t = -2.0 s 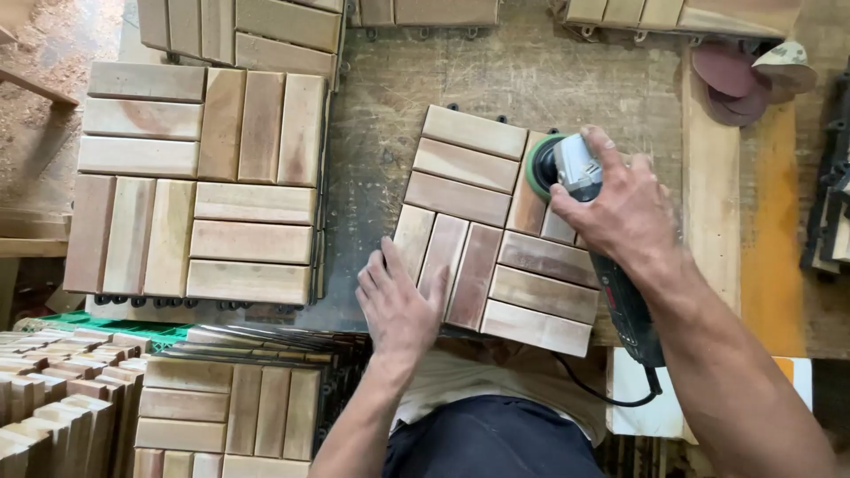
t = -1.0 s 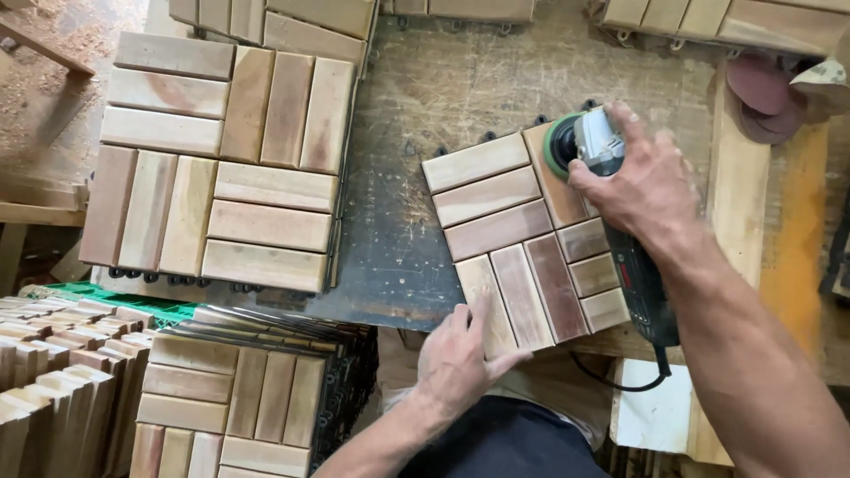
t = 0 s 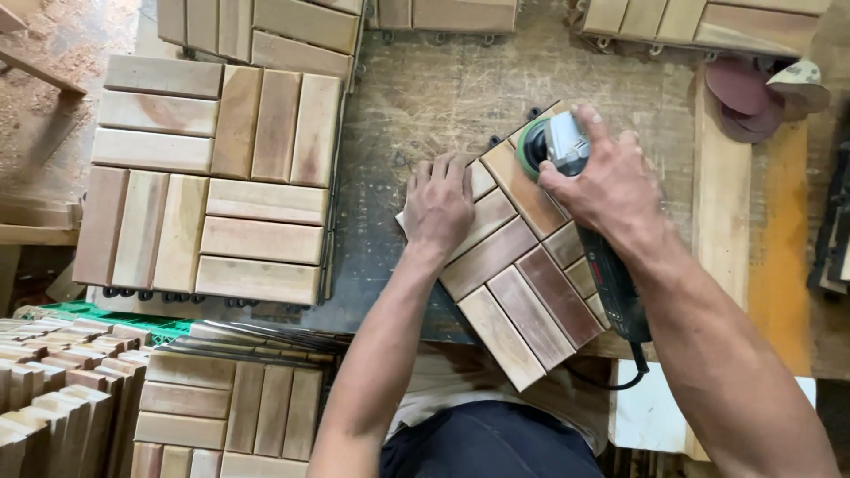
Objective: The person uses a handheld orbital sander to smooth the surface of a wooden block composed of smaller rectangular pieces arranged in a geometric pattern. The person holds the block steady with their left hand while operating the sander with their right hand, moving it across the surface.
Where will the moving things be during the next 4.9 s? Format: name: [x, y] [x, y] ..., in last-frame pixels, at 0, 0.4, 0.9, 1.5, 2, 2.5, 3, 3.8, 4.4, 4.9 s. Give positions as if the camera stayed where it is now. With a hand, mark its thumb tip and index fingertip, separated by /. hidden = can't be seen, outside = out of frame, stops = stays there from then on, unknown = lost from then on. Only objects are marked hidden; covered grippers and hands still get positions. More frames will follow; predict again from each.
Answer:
handheld corded sander with green pad: [590, 222] [604, 254] [561, 199] [549, 248] [634, 278] [606, 282] [525, 203] [594, 268] [560, 203] [480, 205]
wooden slat deck tile: [541, 243] [539, 246] [552, 251] [548, 256] [554, 251] [537, 234] [533, 228] [524, 207] [516, 204] [526, 205]
left hand: [470, 172]/[466, 158] [452, 207]/[440, 182] [480, 261]/[437, 213] [447, 248]/[425, 208] [473, 258]/[447, 216] [446, 200]/[439, 173] [430, 185]/[423, 151] [416, 121]/[419, 114] [440, 229]/[394, 192] [542, 358]/[470, 270]
right hand: [543, 170]/[578, 114] [550, 203]/[582, 141] [507, 149]/[537, 85] [495, 205]/[520, 146] [579, 228]/[616, 166] [550, 241]/[580, 173] [465, 159]/[492, 97] [539, 227]/[568, 165] [502, 159]/[533, 96] [414, 171]/[430, 108]

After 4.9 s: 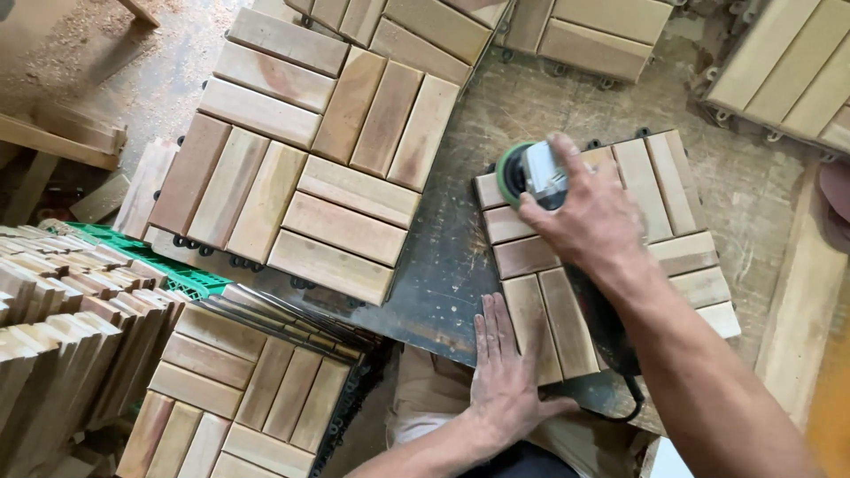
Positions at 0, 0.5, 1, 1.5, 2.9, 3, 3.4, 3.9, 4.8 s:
handheld corded sander with green pad: [578, 250] [652, 250] [766, 294] [760, 315] [642, 255] [628, 253] [616, 289] [754, 314] [771, 344]
wooden slat deck tile: [606, 255] [604, 254] [619, 253] [602, 248] [631, 274] [630, 274] [634, 275] [624, 272] [627, 271]
left hand: [578, 410]/[539, 308] [565, 390]/[540, 313] [559, 372]/[534, 303] [563, 189]/[524, 152] [509, 186]/[503, 151] [506, 185]/[502, 150] [497, 189]/[511, 153] [568, 210]/[549, 157] [553, 192]/[550, 158]
right hand: [518, 198]/[549, 140] [607, 192]/[649, 131] [749, 227]/[819, 207] [816, 257]/[763, 250] [597, 199]/[686, 182] [579, 203]/[663, 183] [564, 244]/[644, 217] [721, 248]/[827, 246] [755, 264]/[829, 299]

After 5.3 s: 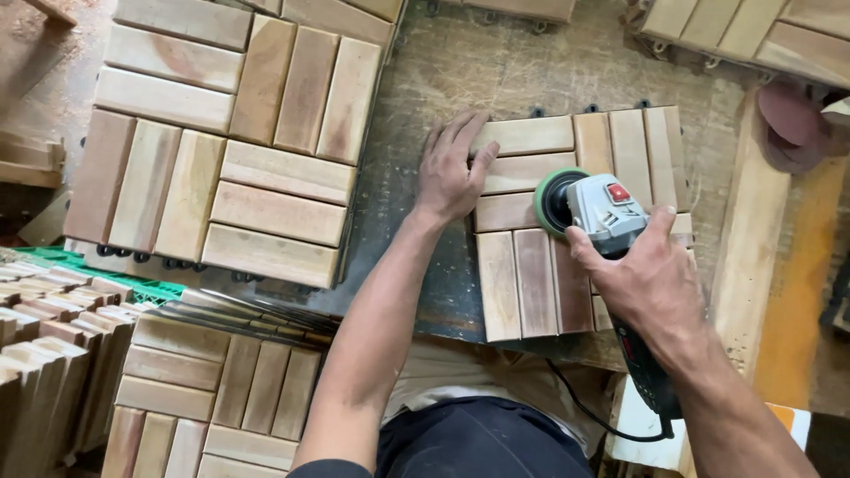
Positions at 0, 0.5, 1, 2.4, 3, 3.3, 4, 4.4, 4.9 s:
handheld corded sander with green pad: [624, 285] [568, 277] [579, 280] [703, 276] [696, 317] [625, 315] [584, 369] [572, 313] [644, 363]
left hand: [492, 145]/[487, 114] [465, 125]/[472, 100] [465, 128]/[472, 101] [489, 138]/[486, 111] [506, 154]/[489, 113] [504, 154]/[489, 114] [485, 143]/[486, 116] [475, 139]/[486, 115] [478, 141]/[488, 114]
right hand: [573, 231]/[649, 224] [505, 246]/[583, 209] [519, 249]/[602, 202] [665, 209]/[752, 217] [658, 253]/[731, 261] [574, 272]/[645, 262] [535, 362]/[594, 300] [515, 294]/[582, 234] [592, 344]/[661, 304]

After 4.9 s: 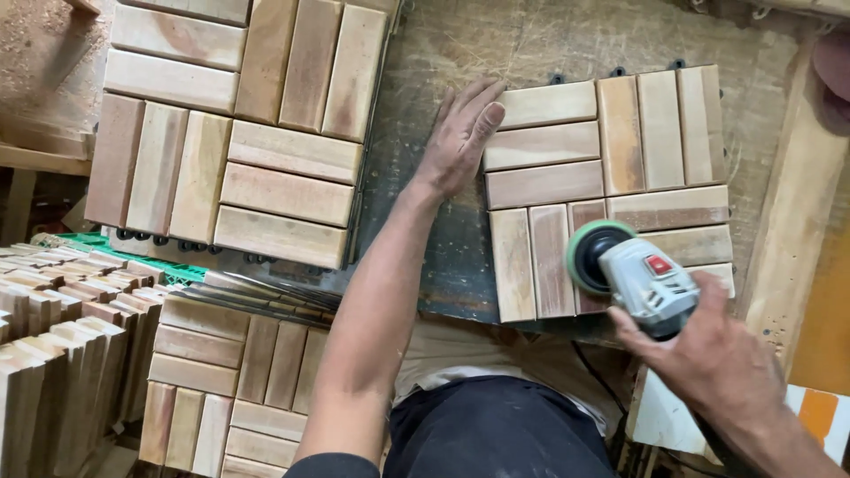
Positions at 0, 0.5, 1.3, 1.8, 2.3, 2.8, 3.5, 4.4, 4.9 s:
handheld corded sander with green pad: [675, 345] [655, 376] [746, 315] [705, 335] [738, 309] [733, 307] [705, 335] [714, 262] [786, 300]
left hand: [494, 110]/[506, 81] [513, 124]/[510, 88] [515, 122]/[511, 85] [532, 132]/[518, 83] [528, 133]/[513, 85] [532, 133]/[516, 83] [528, 123]/[516, 83] [536, 122]/[517, 81] [529, 130]/[507, 74]
right hand: [618, 326]/[696, 283] [598, 361]/[675, 307] [698, 263]/[793, 263] [651, 295]/[745, 279] [696, 264]/[788, 256] [687, 260]/[782, 259] [651, 303]/[730, 279] [666, 213]/[753, 211] [753, 230]/[845, 249]

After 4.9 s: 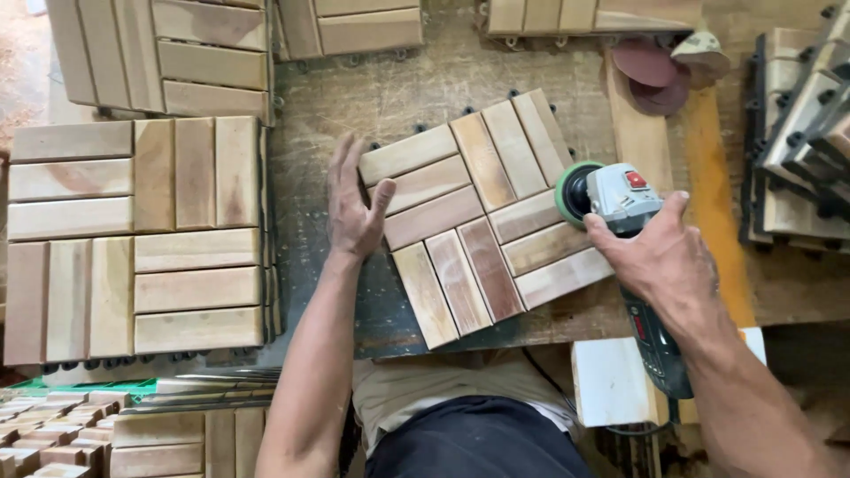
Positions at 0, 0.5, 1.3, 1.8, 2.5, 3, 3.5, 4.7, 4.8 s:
handheld corded sander with green pad: [637, 266] [677, 204] [692, 257] [636, 243] [584, 155] [553, 171] [583, 153] [619, 203] [621, 193]
left hand: [388, 182]/[365, 140] [609, 474]/[598, 361] [417, 340]/[429, 340] [459, 361]/[460, 360] [459, 262]/[386, 220] [399, 127]/[396, 121] [419, 108]/[411, 114] [435, 125]/[428, 131] [434, 125]/[429, 132]
right hand: [590, 216]/[668, 211] [693, 141]/[713, 132] [656, 211]/[708, 196] [577, 213]/[636, 180] [523, 121]/[598, 65] [492, 156]/[552, 103] [523, 118]/[598, 74] [566, 165]/[638, 132] [565, 152]/[639, 112]

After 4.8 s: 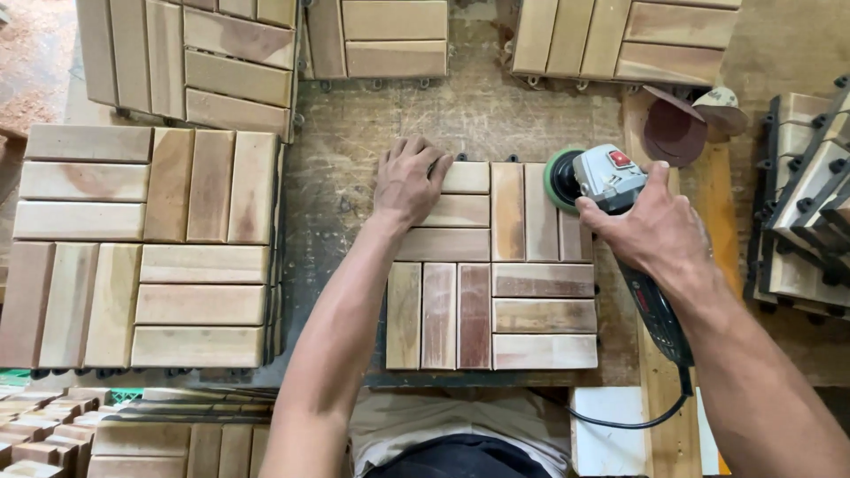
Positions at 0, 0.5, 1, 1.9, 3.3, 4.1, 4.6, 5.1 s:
handheld corded sander with green pad: [634, 246] [647, 333] [588, 378] [552, 218] [626, 245] [531, 220] [466, 220] [462, 225]
left hand: [452, 158]/[446, 163] [461, 195]/[440, 152] [433, 278]/[413, 236] [414, 287]/[386, 248] [451, 255]/[399, 205] [450, 255]/[402, 209] [413, 247]/[372, 209] [414, 246]/[371, 211]
right hand: [582, 201]/[656, 168] [595, 305]/[656, 263] [539, 377]/[590, 314] [496, 182]/[577, 135] [584, 177]/[653, 182] [483, 164]/[565, 138] [409, 178]/[484, 140] [402, 185]/[476, 146]

